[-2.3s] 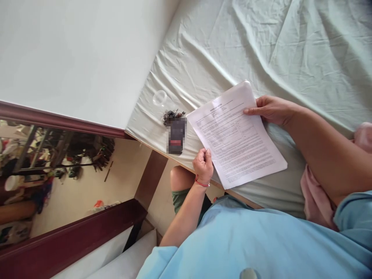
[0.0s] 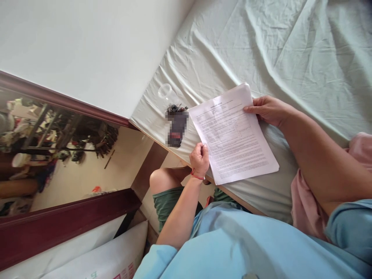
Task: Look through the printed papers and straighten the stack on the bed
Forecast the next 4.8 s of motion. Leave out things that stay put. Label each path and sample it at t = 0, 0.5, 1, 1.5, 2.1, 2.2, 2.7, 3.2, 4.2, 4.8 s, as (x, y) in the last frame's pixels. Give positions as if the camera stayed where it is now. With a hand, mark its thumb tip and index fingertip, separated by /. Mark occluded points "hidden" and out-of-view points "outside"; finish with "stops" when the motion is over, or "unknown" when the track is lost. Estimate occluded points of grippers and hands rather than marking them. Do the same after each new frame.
left hand: (206, 144)/(206, 151) (206, 144)/(207, 150) (205, 144)/(206, 151) (206, 144)/(207, 150) (204, 144)/(205, 145) (204, 144)/(205, 144) (203, 144)/(200, 140) (202, 143)/(204, 144) (202, 144)/(202, 148) (199, 144)/(202, 148)
right hand: (242, 111)/(238, 108) (242, 110)/(239, 109) (242, 110)/(239, 109) (242, 111)/(241, 112) (244, 109)/(241, 107) (243, 110)/(241, 108) (242, 110)/(242, 108) (243, 110)/(241, 109) (240, 112)/(247, 105) (242, 106)/(244, 106)

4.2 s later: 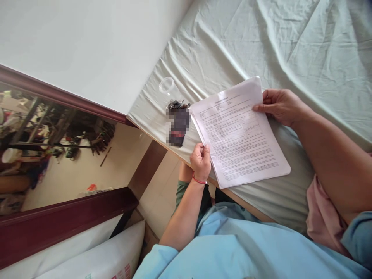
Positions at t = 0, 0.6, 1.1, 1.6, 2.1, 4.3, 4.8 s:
right hand: (251, 110)/(259, 103) (254, 103)/(255, 104) (254, 105)/(251, 103) (255, 104)/(252, 103) (256, 101)/(256, 103) (250, 103)/(252, 104) (250, 103)/(253, 106)

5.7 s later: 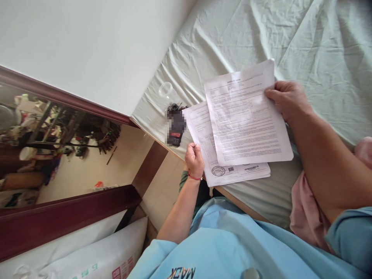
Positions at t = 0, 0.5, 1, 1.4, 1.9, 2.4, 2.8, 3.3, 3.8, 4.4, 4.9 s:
stack of printed white papers: (237, 128) (239, 129) (230, 136) (229, 136) (227, 139) (227, 139) (229, 142) (236, 155) (242, 162) (248, 168) (250, 171)
left hand: (198, 144)/(198, 147) (201, 144)/(201, 147) (196, 143)/(198, 145) (196, 143)/(198, 145) (197, 143)/(198, 145) (198, 143)/(198, 145) (198, 144)/(200, 145) (204, 146)/(205, 152) (210, 146)/(212, 147) (215, 139)/(220, 143) (220, 142)/(224, 147)
right hand: (265, 94)/(264, 95) (263, 93)/(264, 97) (240, 106)/(248, 110) (240, 106)/(245, 109) (241, 110)/(247, 112) (246, 110)/(249, 108) (243, 116)/(251, 116) (230, 110)/(221, 101) (229, 114)/(226, 121) (224, 123)/(218, 123) (221, 124)/(223, 130)

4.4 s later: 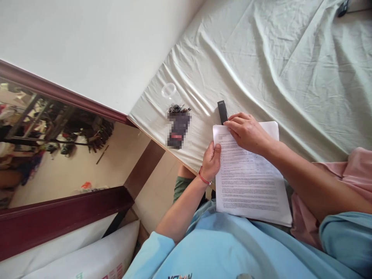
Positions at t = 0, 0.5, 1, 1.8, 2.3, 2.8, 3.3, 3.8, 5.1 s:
stack of printed white papers: (251, 172) (254, 176) (255, 175) (255, 176) (256, 176) (256, 177) (257, 177) (259, 179) (261, 180)
left hand: (220, 143)/(223, 147) (225, 147)/(227, 151) (226, 145)/(229, 147) (225, 145)/(226, 149) (225, 143)/(227, 147) (226, 144)/(227, 151) (227, 144)/(227, 151) (229, 148)/(226, 155) (234, 149)/(229, 156)
right hand: (229, 127)/(222, 127) (227, 128)/(228, 135) (230, 127)/(230, 131) (231, 127)/(229, 132) (231, 126)/(233, 134) (233, 127)/(234, 133) (232, 126)/(230, 131) (229, 135)/(226, 136) (232, 131)/(231, 136)

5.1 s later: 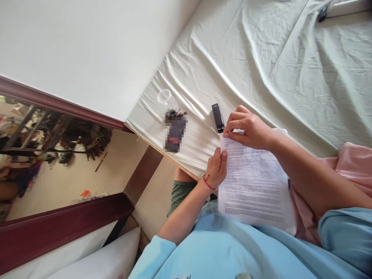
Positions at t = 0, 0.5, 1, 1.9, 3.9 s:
stack of printed white papers: (255, 180) (252, 177) (250, 172) (250, 169) (255, 177)
left hand: (228, 151)/(225, 158) (224, 144)/(226, 146) (221, 132)/(218, 140) (217, 130)/(218, 130) (201, 142)/(206, 148)
right hand: (225, 133)/(225, 138) (233, 130)/(234, 136) (236, 127)/(236, 131) (234, 125)/(234, 130) (230, 131)/(231, 135)

